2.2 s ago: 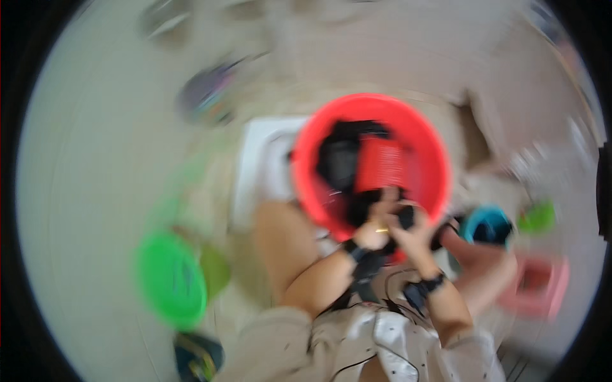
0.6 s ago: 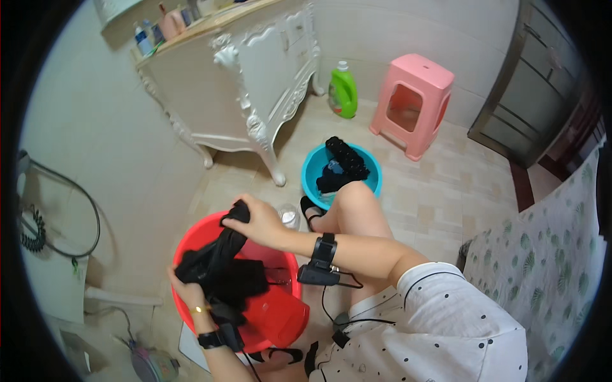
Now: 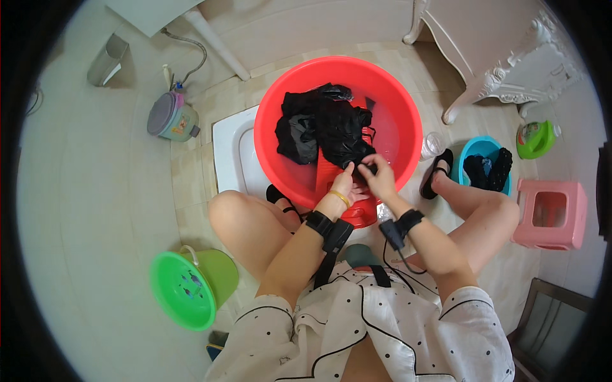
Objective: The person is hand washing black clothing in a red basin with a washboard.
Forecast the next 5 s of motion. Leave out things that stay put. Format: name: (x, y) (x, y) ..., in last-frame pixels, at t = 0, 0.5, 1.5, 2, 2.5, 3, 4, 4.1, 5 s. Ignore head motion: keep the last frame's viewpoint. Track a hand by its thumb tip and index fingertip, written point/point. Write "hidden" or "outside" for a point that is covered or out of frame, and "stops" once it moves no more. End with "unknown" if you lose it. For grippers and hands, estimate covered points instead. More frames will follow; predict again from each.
wet black garment with drawstring: (344, 136) (334, 134) (340, 147) (342, 146) (347, 175) (358, 169) (357, 172) (353, 162) (377, 123)
left hand: (351, 161)/(361, 174) (347, 152)/(357, 157) (351, 158)/(361, 155) (352, 154)/(360, 153) (354, 156)/(368, 156) (348, 155)/(360, 154) (350, 150)/(374, 161) (344, 151)/(358, 150) (345, 170)/(321, 160)
right hand: (361, 167)/(367, 163) (347, 153)/(354, 160) (355, 161)/(363, 160) (361, 191)/(366, 166) (339, 202)/(343, 185) (373, 173)/(385, 144) (359, 201)/(357, 184) (362, 180)/(366, 155) (386, 154)/(390, 141)

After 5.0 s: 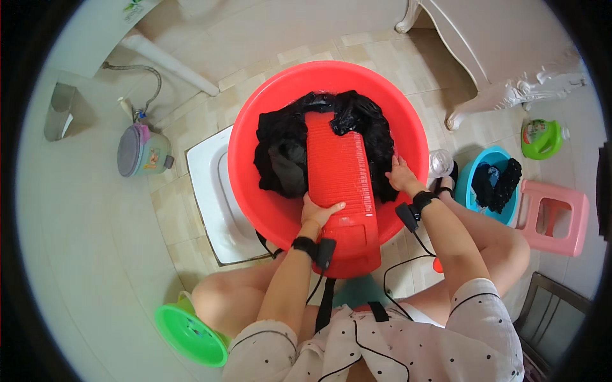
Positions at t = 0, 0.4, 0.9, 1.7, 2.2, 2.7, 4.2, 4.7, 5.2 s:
wet black garment with drawstring: (373, 138) (374, 135) (390, 146) (352, 189) (344, 212) (340, 187) (336, 214) (344, 194) (335, 222)
left hand: (341, 205)/(312, 190) (344, 210)/(315, 192) (350, 201)/(317, 189) (331, 189)/(317, 183) (340, 231)/(341, 207) (333, 205)/(321, 162) (332, 224)/(328, 199) (333, 189)/(312, 164) (332, 239)/(326, 214)
right hand: (385, 175)/(389, 158) (385, 162)/(380, 155) (399, 164)/(399, 149) (366, 186)/(369, 180) (356, 237)/(356, 210) (357, 205)/(348, 164) (350, 216)/(341, 198) (359, 207)/(350, 177) (344, 231)/(341, 202)

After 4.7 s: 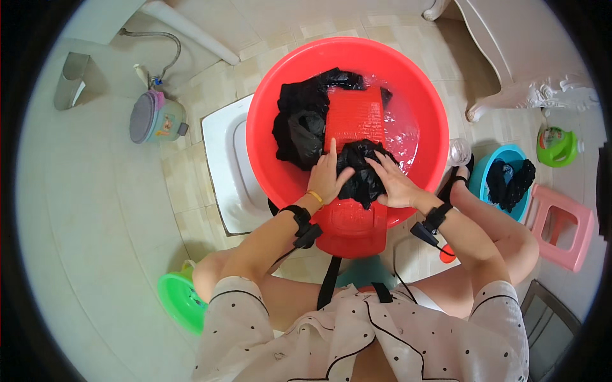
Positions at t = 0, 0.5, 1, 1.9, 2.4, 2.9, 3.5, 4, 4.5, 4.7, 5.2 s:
wet black garment with drawstring: (361, 170) (350, 197) (356, 148) (362, 168) (398, 131) (408, 113) (400, 131) (409, 125) (408, 93) (383, 119) (390, 158)
left hand: (351, 164)/(331, 136) (345, 215)/(341, 188) (341, 151)/(326, 140) (342, 150)/(329, 142) (364, 120)/(350, 102) (324, 152)/(315, 135) (344, 163)/(340, 147) (332, 208)/(321, 195) (410, 156)/(365, 107) (370, 151)/(365, 142) (393, 161)/(397, 144)
right hand: (376, 185)/(369, 153) (358, 208)/(359, 177) (370, 130)/(379, 120) (406, 169)/(408, 140) (437, 109)/(445, 86) (448, 119)/(442, 95) (396, 182)/(392, 177) (447, 97)/(444, 87) (495, 93)/(478, 76) (446, 115)/(441, 103) (386, 186)/(407, 141)

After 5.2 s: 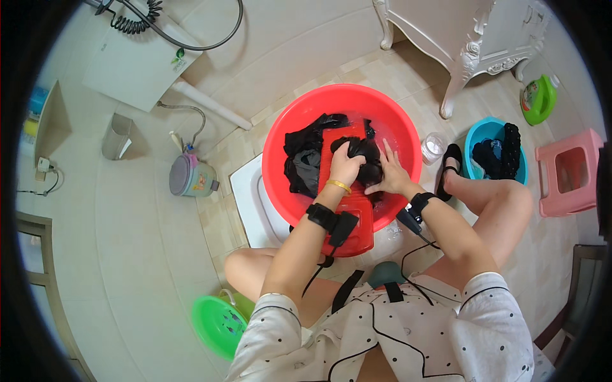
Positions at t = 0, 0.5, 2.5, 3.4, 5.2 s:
wet black garment with drawstring: (363, 160) (339, 166) (346, 171) (354, 187) (369, 179)
left hand: (363, 159)/(362, 147) (319, 179)/(314, 168) (343, 195)/(332, 173) (343, 188)/(342, 176) (346, 190)/(340, 177)
right hand: (371, 187)/(376, 145) (356, 172)/(355, 156) (364, 186)/(355, 162) (357, 182)/(358, 168) (393, 175)/(393, 164)

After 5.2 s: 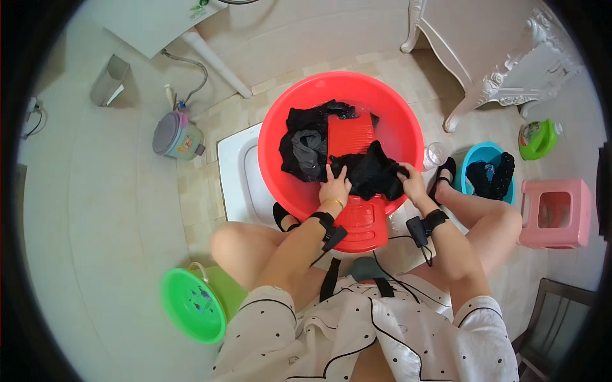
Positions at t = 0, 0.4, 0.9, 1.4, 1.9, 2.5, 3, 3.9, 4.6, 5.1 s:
wet black garment with drawstring: (370, 172) (358, 147) (365, 177) (368, 165) (352, 164) (349, 135) (341, 95) (365, 143) (389, 146) (389, 144)
left hand: (345, 179)/(340, 165) (298, 115)/(304, 116) (343, 189)/(329, 168) (330, 158)/(333, 147) (313, 144)/(317, 143) (331, 135)/(318, 96) (374, 160)/(364, 132) (344, 117)/(365, 129) (325, 138)/(334, 139) (335, 137)/(345, 138)
right hand: (395, 173)/(396, 162) (412, 147)/(408, 136) (406, 176)/(405, 168) (416, 158)/(415, 156) (401, 150)/(392, 147) (372, 113)/(364, 89) (357, 51)/(348, 47) (378, 128)/(383, 101) (390, 196)/(384, 167) (393, 175)/(389, 166)

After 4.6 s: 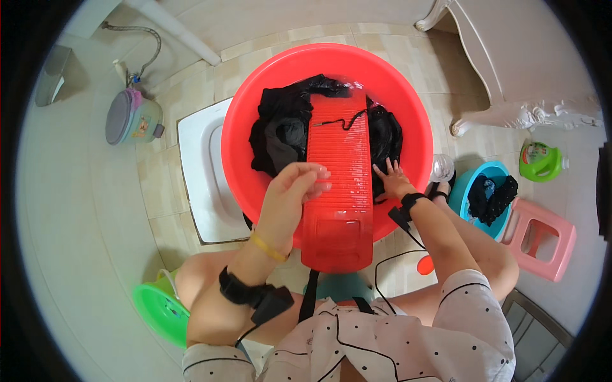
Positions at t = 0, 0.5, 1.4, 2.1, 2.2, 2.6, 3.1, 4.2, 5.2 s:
wet black garment with drawstring: (384, 141) (384, 137) (386, 137) (390, 143) (388, 151) (401, 175) (422, 176) (358, 194) (334, 211)
left hand: (310, 172)/(323, 170) (326, 171)/(340, 171) (310, 169)/(323, 167) (331, 170)/(342, 172) (328, 170)/(339, 171) (345, 178)/(349, 173) (377, 216)/(353, 162) (336, 243)/(343, 234) (278, 225)/(281, 219)
right hand: (377, 201)/(374, 165) (383, 175)/(379, 162) (400, 162)/(397, 142) (389, 173)/(388, 171) (392, 172)/(392, 171) (430, 152)/(426, 144) (510, 156)/(501, 155) (367, 195)/(379, 197) (362, 236)/(376, 232)

